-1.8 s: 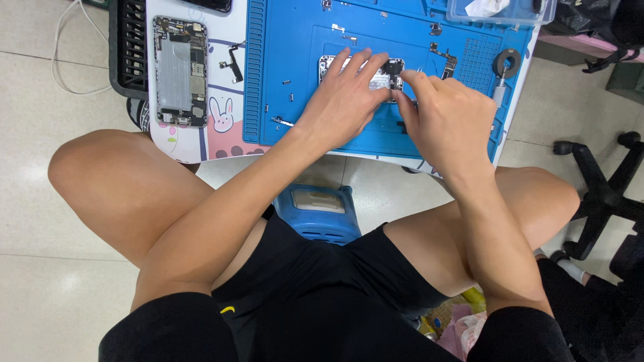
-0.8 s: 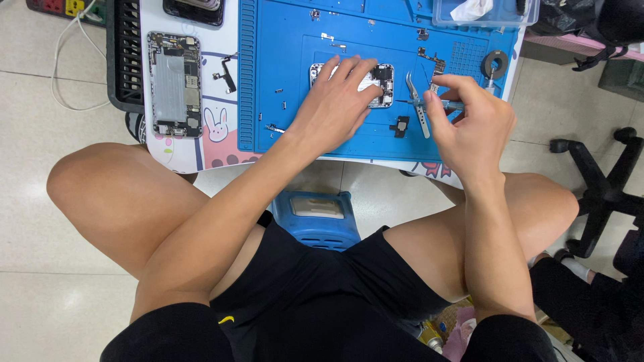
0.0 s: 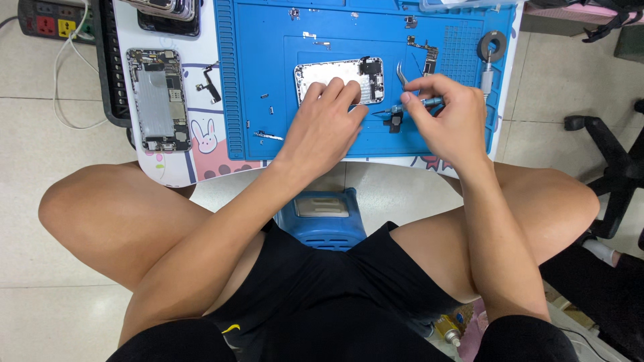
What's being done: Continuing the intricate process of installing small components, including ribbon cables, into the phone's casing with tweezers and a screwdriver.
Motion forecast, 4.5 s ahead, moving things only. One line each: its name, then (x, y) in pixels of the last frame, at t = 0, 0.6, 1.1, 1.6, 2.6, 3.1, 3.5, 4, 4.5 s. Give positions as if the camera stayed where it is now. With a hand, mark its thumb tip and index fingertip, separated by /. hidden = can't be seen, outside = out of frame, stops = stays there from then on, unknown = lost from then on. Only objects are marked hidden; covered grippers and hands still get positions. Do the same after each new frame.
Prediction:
light blue precision screwdriver: (421, 104) (422, 105) (439, 63) (402, 65) (397, 61) (398, 64) (398, 68) (382, 57) (398, 63)
left hand: (356, 122)/(360, 114) (361, 131)/(366, 114) (361, 112)/(371, 89) (359, 107)/(369, 89) (365, 113)/(370, 87) (367, 116)/(369, 91) (366, 115)/(370, 92) (366, 124)/(365, 89) (367, 123)/(369, 95)
right hand: (408, 94)/(407, 87) (412, 89)/(412, 85) (437, 53)/(429, 64) (402, 58)/(403, 67) (393, 59)/(399, 68) (395, 56)/(399, 70) (394, 61)/(398, 73) (379, 56)/(387, 60) (389, 68)/(385, 60)

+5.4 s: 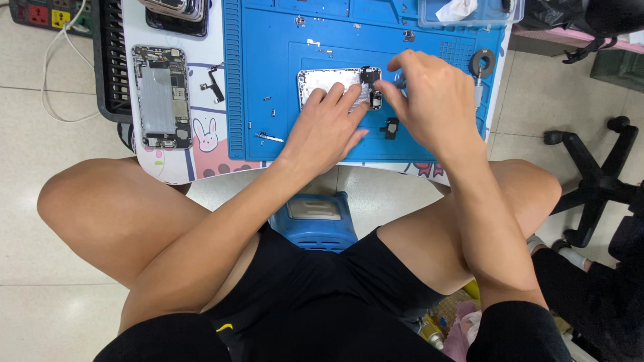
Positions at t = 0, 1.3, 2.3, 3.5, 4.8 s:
light blue precision screwdriver: (399, 83) (469, 72) (474, 94) (470, 97) (411, 124)
left hand: (366, 131)/(362, 101) (371, 132)/(366, 92) (366, 127)/(368, 96) (359, 90)/(362, 98) (372, 93)/(364, 93)
right hand: (385, 81)/(393, 71) (464, 70)/(466, 65) (470, 100)/(478, 85) (459, 102)/(472, 112) (412, 119)/(415, 118)

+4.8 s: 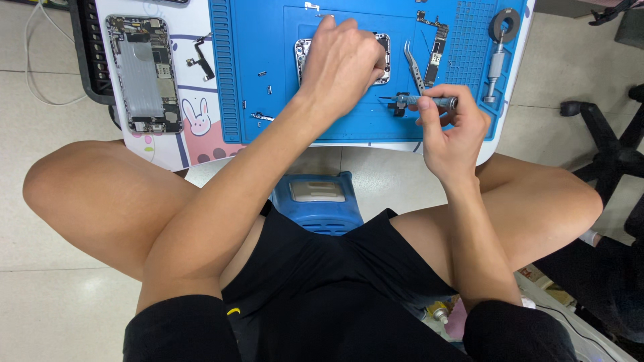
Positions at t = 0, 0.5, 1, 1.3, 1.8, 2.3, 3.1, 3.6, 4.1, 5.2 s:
light blue precision screwdriver: (423, 102) (419, 98) (415, 104) (448, 85) (473, 64) (466, 69) (443, 72) stops
left hand: (379, 67)/(370, 67) (367, 64)/(370, 73) (376, 59)/(371, 72) (379, 59)/(375, 64) (374, 65)/(377, 72) (389, 74)/(392, 50) (393, 72)/(381, 63) (390, 69)/(379, 60) (388, 69)/(380, 58) (384, 73)/(376, 64)
right hand: (424, 96)/(427, 94) (421, 93)/(424, 91) (395, 100)/(396, 94) (431, 77)/(425, 76) (475, 54)/(459, 55) (464, 58)/(450, 62) (444, 60)/(432, 67) (447, 60)/(435, 66) (441, 62)/(432, 65) (441, 61)/(431, 65)

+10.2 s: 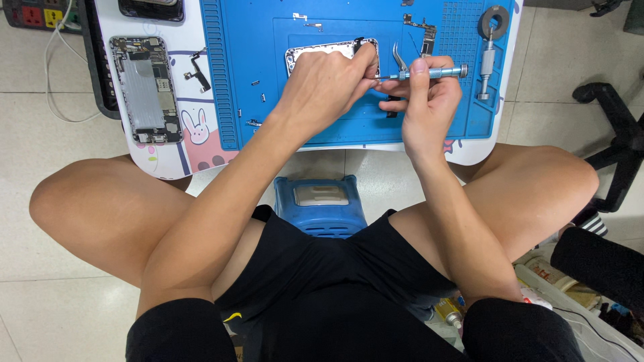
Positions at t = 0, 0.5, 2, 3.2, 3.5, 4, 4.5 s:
light blue precision screwdriver: (425, 73) (425, 73) (402, 78) (389, 82) (397, 73) (393, 80) (390, 77)
right hand: (418, 63)/(414, 66) (416, 63)/(414, 66) (391, 70)/(391, 78) (371, 75)/(376, 78) (374, 68)/(391, 47) (394, 64)/(388, 57) (387, 59)/(389, 58)

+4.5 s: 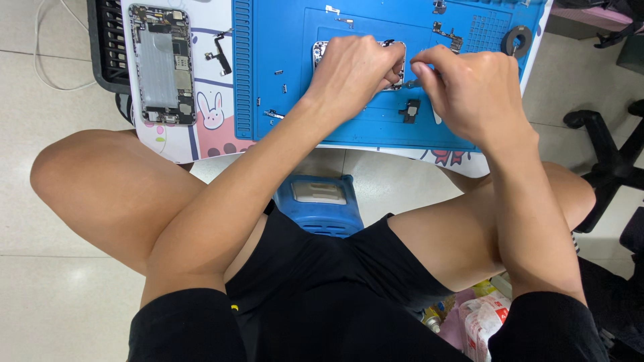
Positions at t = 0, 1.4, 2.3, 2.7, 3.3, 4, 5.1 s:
light blue precision screwdriver: (421, 83) (430, 89) (435, 92) (441, 89) (426, 88) (431, 85) hidden
left hand: (389, 73)/(389, 67) (395, 81)/(392, 70) (402, 77)/(409, 48) (401, 79)/(415, 57) (400, 80)/(408, 65) (400, 77)/(403, 66) (383, 83)/(391, 77)
right hand: (421, 65)/(422, 65) (420, 93)/(428, 86) (427, 82)/(426, 85) (428, 85)/(429, 79) (420, 85)/(421, 89) (414, 83)/(411, 63) (416, 64)/(420, 64)

